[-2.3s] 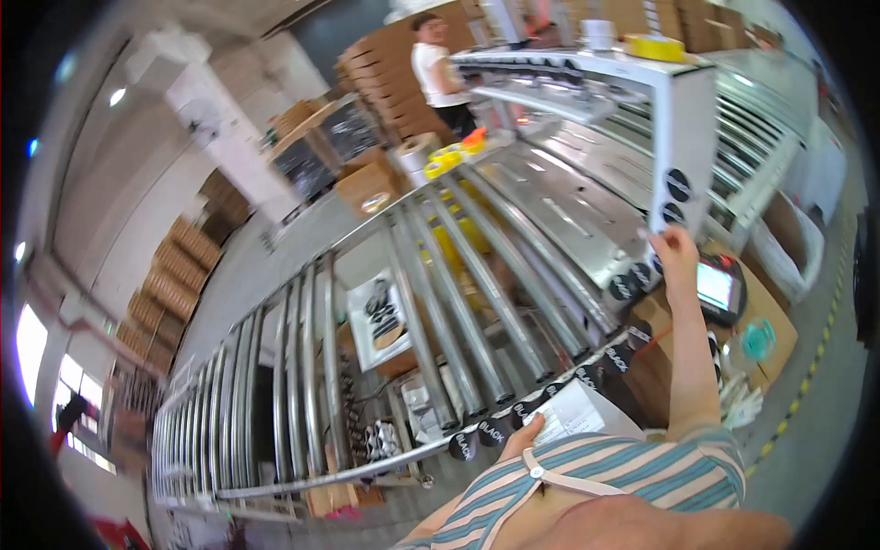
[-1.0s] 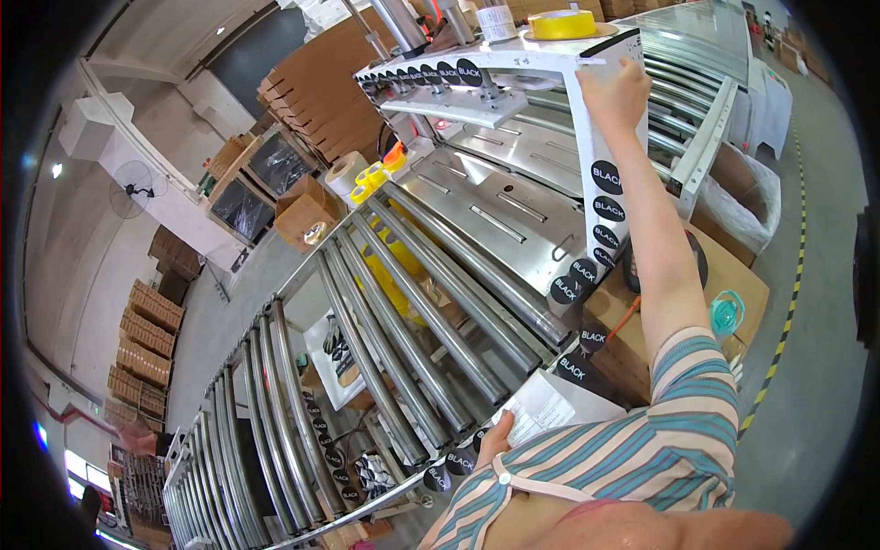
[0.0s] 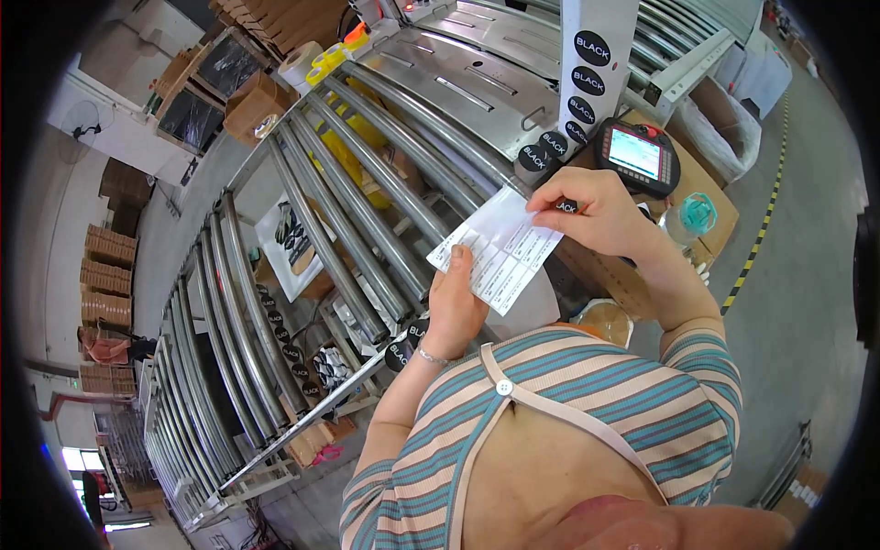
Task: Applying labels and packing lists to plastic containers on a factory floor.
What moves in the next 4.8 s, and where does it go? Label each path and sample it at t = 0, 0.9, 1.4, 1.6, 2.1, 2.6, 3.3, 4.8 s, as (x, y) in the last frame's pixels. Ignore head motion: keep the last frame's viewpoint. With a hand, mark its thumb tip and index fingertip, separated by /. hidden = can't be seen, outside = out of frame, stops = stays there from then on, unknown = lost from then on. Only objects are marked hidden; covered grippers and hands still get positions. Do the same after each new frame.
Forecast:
white label backing sheet: (498, 250) (519, 242) (519, 239) (521, 239) (514, 215) (525, 221) stops
small white label: (523, 227) outside outside stops
small white label: hidden hidden hidden hidden (551, 190) (538, 216) (576, 45) outside
left hand: (456, 242)/(488, 228) (483, 229)/(506, 223) (484, 228)/(506, 224) (487, 227)/(509, 222) (471, 209)/(500, 196) (487, 213)/(513, 201) (480, 207)/(502, 195) (487, 205)/(508, 202)
right hand: (544, 221)/(537, 209) outside outside outside (565, 192)/(552, 176) (571, 189)/(569, 180) (585, 60)/(591, 56) outside

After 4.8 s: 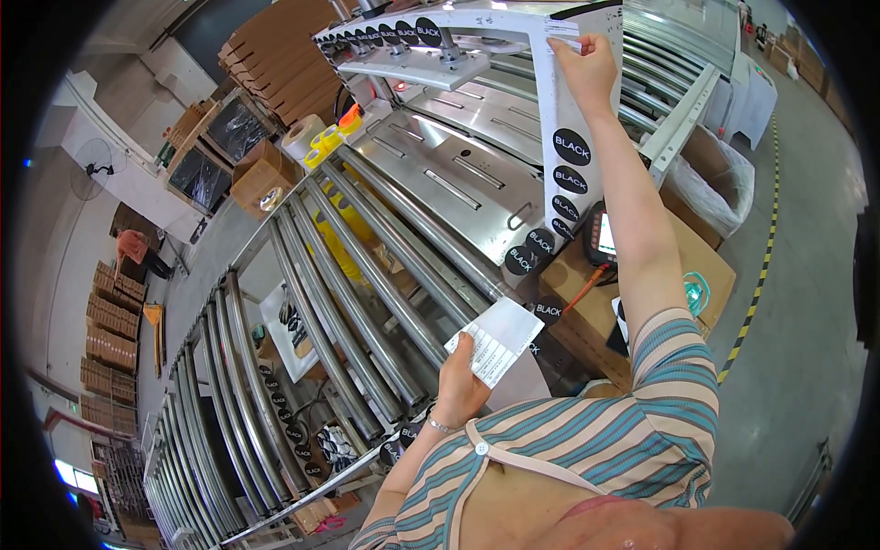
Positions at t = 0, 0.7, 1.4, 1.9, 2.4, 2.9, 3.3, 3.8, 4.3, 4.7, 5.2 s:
white label backing sheet: (496, 341) (495, 344) (499, 345) (499, 346) (508, 354) (504, 367) (509, 357) (508, 356) (506, 355) (529, 381) (522, 387)
left hand: (462, 333)/(484, 326) (462, 336)/(485, 329) (465, 336)/(487, 330) (464, 338)/(488, 331) (468, 341)/(495, 336) (468, 355)/(489, 353) (474, 343)/(495, 340) unknown
right hand: (551, 42)/(577, 44) (555, 51)/(586, 39) (550, 50)/(583, 37) (563, 54)/(605, 50) (536, 305)/(536, 303) (555, 54)/(567, 49) (551, 53)/(561, 50) (545, 47)/(559, 47) (535, 172)/(538, 174) (557, 346)/(542, 313) (588, 393)/(578, 379)

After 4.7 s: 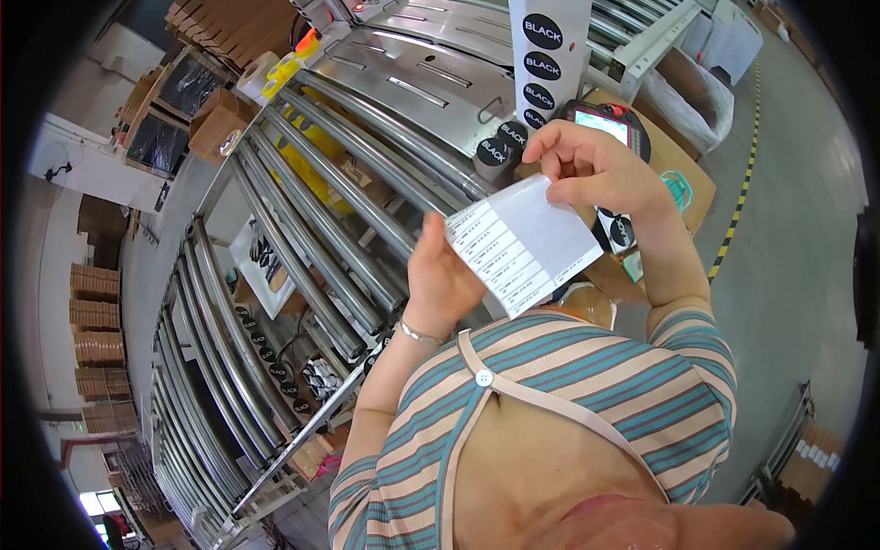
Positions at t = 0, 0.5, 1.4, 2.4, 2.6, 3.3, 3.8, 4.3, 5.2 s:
white label backing sheet: (523, 245) (515, 253) (585, 296) (633, 360) (622, 344) (601, 311) (555, 293) (554, 266) (559, 255)
left hand: (437, 211)/(493, 205) (441, 223)/(479, 211) (495, 219)/(574, 262) (557, 284)/(625, 268) (562, 224)/(595, 217) (561, 259)/(574, 236) (491, 207)/(508, 198) (478, 164)/(502, 188) (503, 170)/(508, 179)
right hand: (553, 196)/(532, 162) (592, 252)/(580, 236) (626, 282)/(617, 258) (654, 346)/(656, 293) (639, 372)/(634, 334) (637, 261)/(639, 239) (549, 213)/(556, 192) (520, 205)/(519, 184) (521, 208)/(528, 187)

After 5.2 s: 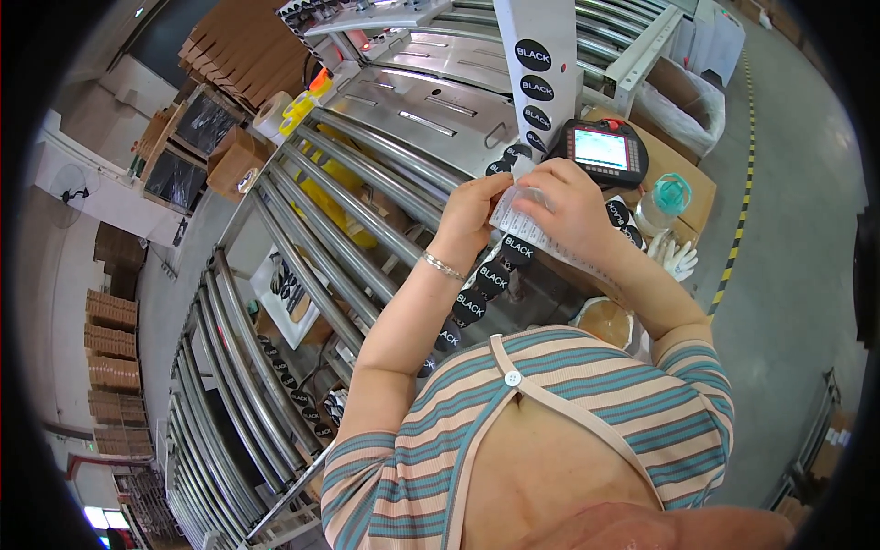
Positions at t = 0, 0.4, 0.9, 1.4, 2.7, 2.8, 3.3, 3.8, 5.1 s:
white label backing sheet: (564, 245) (589, 253) (564, 242) (546, 215) (552, 201) (557, 206) (560, 206) (547, 179) (546, 179)
small white label: (506, 203) (521, 201) (539, 44) outside hidden hidden hidden outside outside
small white label: hidden hidden hidden hidden (486, 154) (491, 159) (498, 151) (524, 20) hidden
left hand: (507, 175)/(512, 183) (518, 174)/(527, 179) (499, 194)/(509, 198) (487, 186)/(498, 193) (493, 138)/(502, 145) (494, 138)/(505, 145) (492, 139)/(497, 146) (479, 149)/(491, 154) (479, 141)/(484, 149)
right hand: (524, 203)/(529, 184) (535, 195)/(543, 187) (545, 45)/(555, 39) outside (511, 155)/(511, 134) (514, 162)/(515, 140) (514, 156)/(518, 146) (518, 30)/(524, 27) (507, 79)/(505, 75)

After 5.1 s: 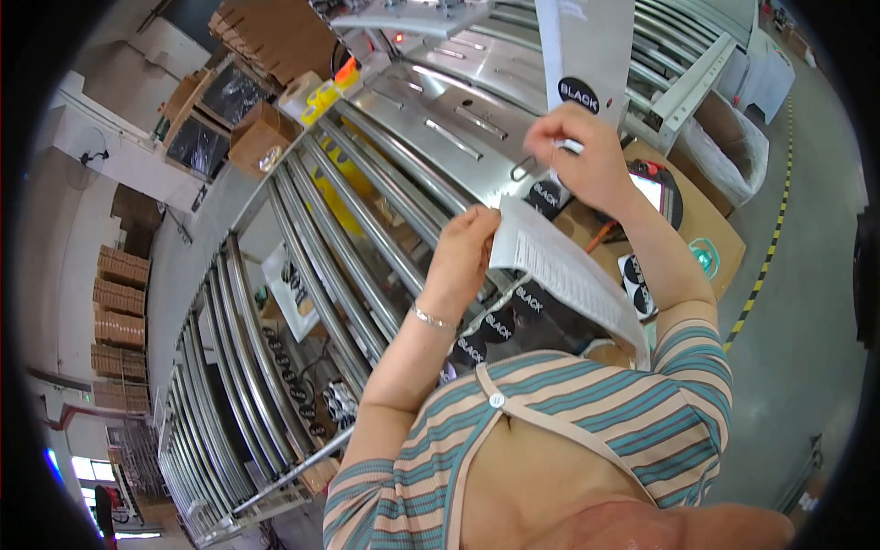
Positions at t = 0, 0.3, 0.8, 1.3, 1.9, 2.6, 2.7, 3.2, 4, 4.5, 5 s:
white label backing sheet: (564, 271) (579, 286) (575, 298) (575, 288) (566, 263) (564, 261) (565, 269) (546, 266) (570, 292) (562, 259) (555, 261)
small white label: hidden (510, 267) (507, 267) (515, 253) (587, 40) (575, 23) (575, 22) hidden hidden (575, 22) (575, 22)
small white label: hidden hidden hidden hidden hidden hidden hidden (508, 253) (513, 255) (573, 108) (571, 36)
left hand: (496, 213)/(501, 225) (498, 205)/(501, 220) (496, 207)/(501, 220) (492, 208)/(500, 214) (490, 208)/(500, 216) (495, 211)/(504, 220) (493, 210)/(502, 220) (476, 198)/(486, 207) (479, 205)/(494, 213) (467, 205)/(485, 209) (468, 213)/(483, 216)
right hand: (540, 145)/(539, 139) (530, 248)/(528, 222) (530, 246)/(540, 236) (528, 241)/(531, 232) (573, 40)/(594, 31) (557, 23)/(589, 13) (557, 24)/(590, 14) (525, 232)/(517, 207) (527, 247)/(531, 229) (568, 108)/(575, 110) (559, 36)/(577, 40)

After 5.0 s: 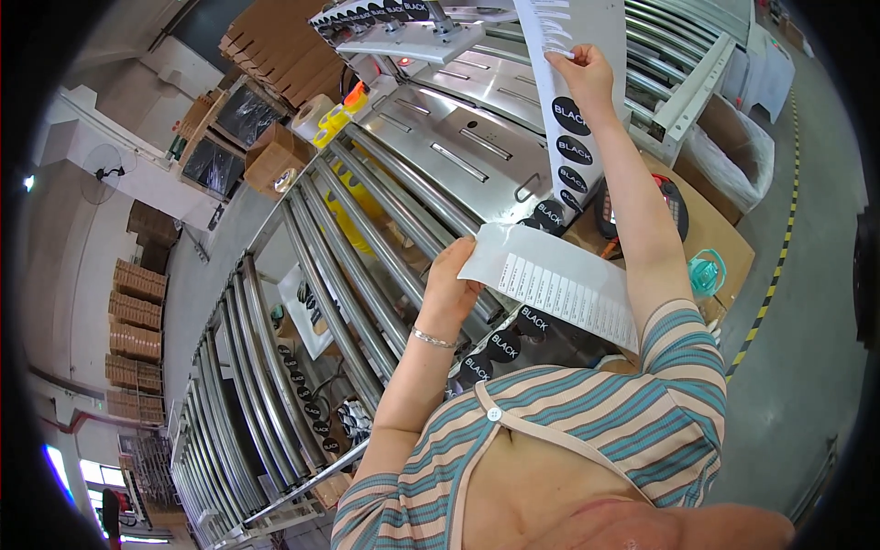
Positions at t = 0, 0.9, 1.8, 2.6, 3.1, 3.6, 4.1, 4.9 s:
white label backing sheet: (553, 282) (554, 296) (568, 289) (562, 289) (557, 317) (554, 292) (555, 288) (554, 282)
small white label: hidden hidden hidden (493, 265) (501, 283) (525, 156) (563, 70) (565, 60)
left hand: (466, 238)/(481, 240) (478, 238)/(489, 243) (488, 259)/(498, 251) (476, 242)/(481, 234) (478, 243)/(484, 240) (452, 250)/(463, 241) (465, 250)/(475, 244) (473, 243)/(479, 245)
right hand: (548, 54)/(567, 57) (550, 51)/(578, 46) (532, 129)/(538, 82) (512, 246)/(506, 225) (515, 267)/(514, 247) (542, 158)/(545, 157) (552, 72)/(574, 75) (557, 51)/(589, 55)

